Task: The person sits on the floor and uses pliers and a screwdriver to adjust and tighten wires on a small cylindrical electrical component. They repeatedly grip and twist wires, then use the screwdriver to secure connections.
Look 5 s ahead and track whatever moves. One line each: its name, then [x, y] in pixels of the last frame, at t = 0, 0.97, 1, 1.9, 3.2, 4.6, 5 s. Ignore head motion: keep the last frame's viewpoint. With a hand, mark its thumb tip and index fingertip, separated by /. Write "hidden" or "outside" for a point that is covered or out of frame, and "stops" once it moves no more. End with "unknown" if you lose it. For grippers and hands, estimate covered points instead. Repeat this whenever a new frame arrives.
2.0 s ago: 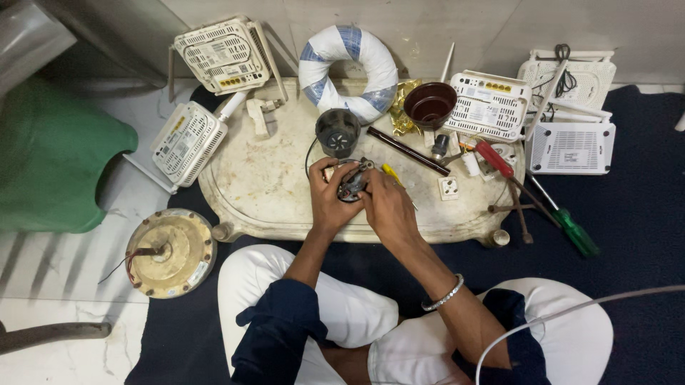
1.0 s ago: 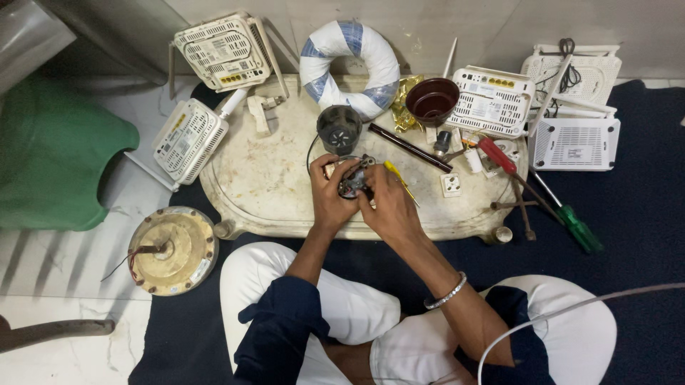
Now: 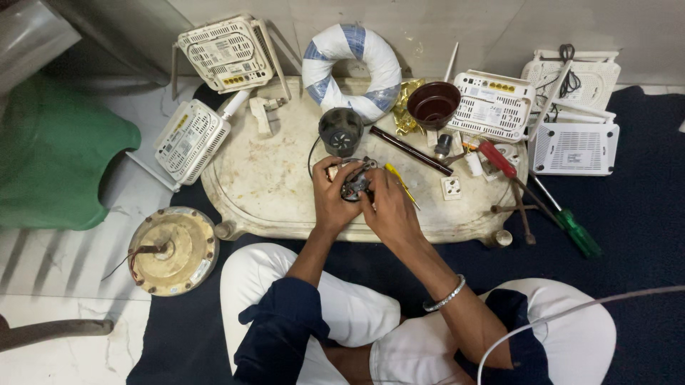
right hand: [364, 197]/[370, 178] [362, 195]/[371, 171] [363, 193]/[371, 170] [361, 197]/[371, 172] [362, 197]/[366, 167] [362, 194]/[380, 154] [366, 197]/[380, 157]

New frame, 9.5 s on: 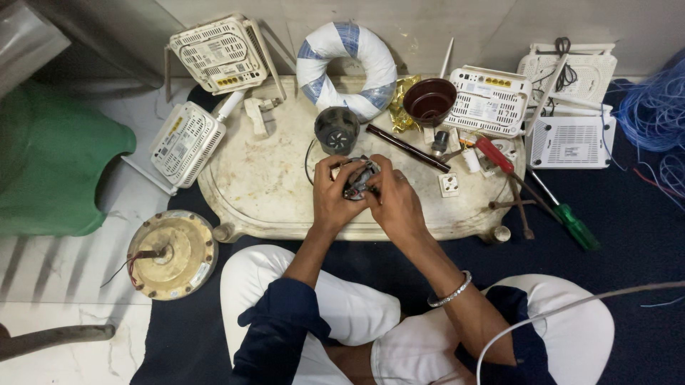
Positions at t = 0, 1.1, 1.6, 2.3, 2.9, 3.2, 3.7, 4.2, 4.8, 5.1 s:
left hand: [372, 193]/[360, 162] [380, 194]/[361, 162] [379, 192]/[362, 161] [367, 188]/[347, 160] [367, 196]/[363, 159] [370, 197]/[362, 157] [372, 199]/[357, 163] [357, 183]/[360, 158] [341, 181]/[358, 156] [337, 178]/[359, 156]
right hand: [366, 197]/[374, 157] [385, 184]/[400, 155] [386, 183]/[393, 179] [364, 187]/[366, 174] [362, 200]/[368, 179] [368, 202]/[371, 189] [366, 200]/[371, 186] [363, 207]/[372, 195] [366, 202]/[367, 190] [368, 202]/[367, 191]

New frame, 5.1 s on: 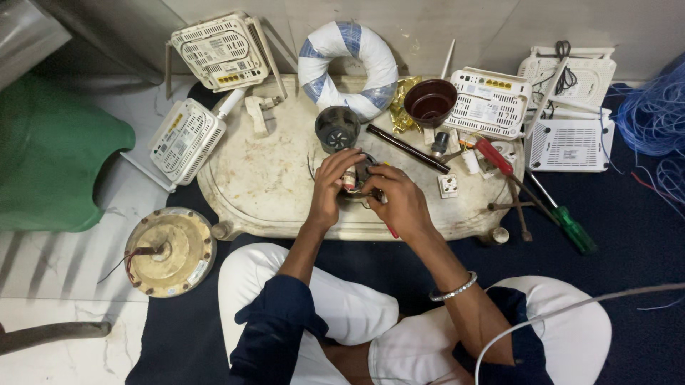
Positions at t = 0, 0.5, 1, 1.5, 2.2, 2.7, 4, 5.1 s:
left hand: [340, 177]/[361, 155] [346, 178]/[361, 156] [354, 182]/[358, 156] [343, 182]/[349, 158] [349, 180]/[356, 164] [358, 178]/[358, 162] [357, 177]/[352, 163] [354, 173]/[350, 167]
right hand: [370, 202]/[369, 191] [366, 198]/[366, 190] [363, 204]/[366, 184] [360, 201]/[371, 174] [352, 193]/[369, 187] [356, 194]/[370, 190] [353, 204]/[370, 192] [345, 203]/[362, 192]

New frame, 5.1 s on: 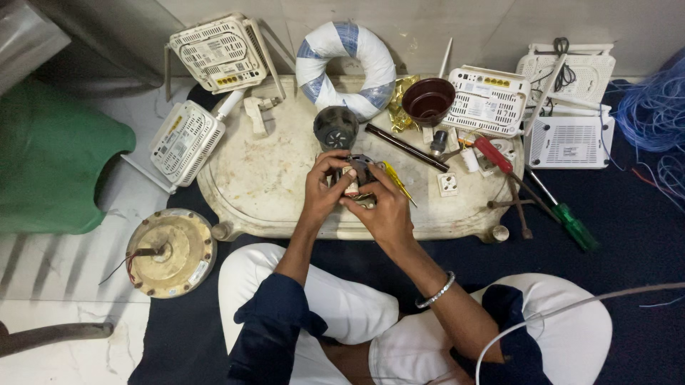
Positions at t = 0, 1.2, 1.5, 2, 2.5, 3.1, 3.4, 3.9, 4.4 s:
left hand: [353, 174]/[349, 168] [355, 185]/[349, 164] [355, 186]/[352, 165] [353, 186]/[355, 167] [348, 180]/[351, 159] [358, 184]/[357, 163] [357, 184]/[357, 172] [356, 177]/[358, 167] [352, 171]/[356, 155]
right hand: [344, 204]/[361, 192] [355, 188]/[373, 182] [355, 190]/[370, 187] [357, 191]/[370, 193] [357, 192]/[371, 190] [353, 197]/[367, 190] [351, 199]/[366, 192] [355, 198]/[372, 196] [362, 209]/[382, 203]

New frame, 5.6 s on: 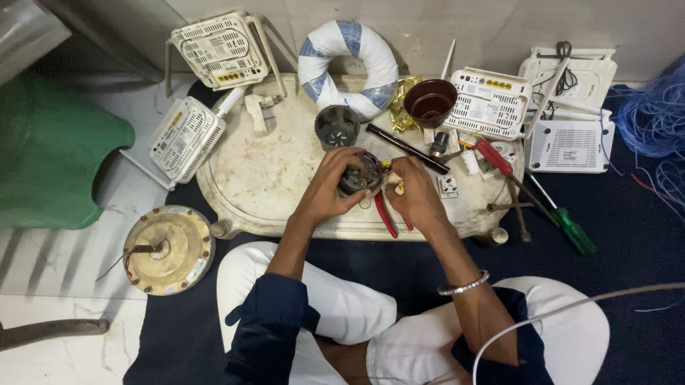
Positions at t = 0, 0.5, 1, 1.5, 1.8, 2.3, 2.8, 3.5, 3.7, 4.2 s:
red-handled pliers: [387, 203] [387, 203] [387, 203] [387, 203] [399, 201] [405, 160] [391, 192] [385, 204] stops
left hand: [367, 192]/[361, 163] [366, 195]/[372, 178] [366, 192]/[373, 176] [369, 190]/[375, 173] [368, 187]/[374, 169] [367, 187]/[371, 168] [368, 188]/[365, 168] [367, 194]/[362, 171] stops
right hand: [388, 189]/[394, 172] [385, 185]/[391, 162] [394, 212]/[410, 195] [392, 209]/[400, 193] [397, 187]/[409, 191] [409, 165]/[406, 169] [391, 210]/[377, 210] [376, 210]/[372, 227] [376, 205]/[373, 225] [383, 212]/[374, 223]

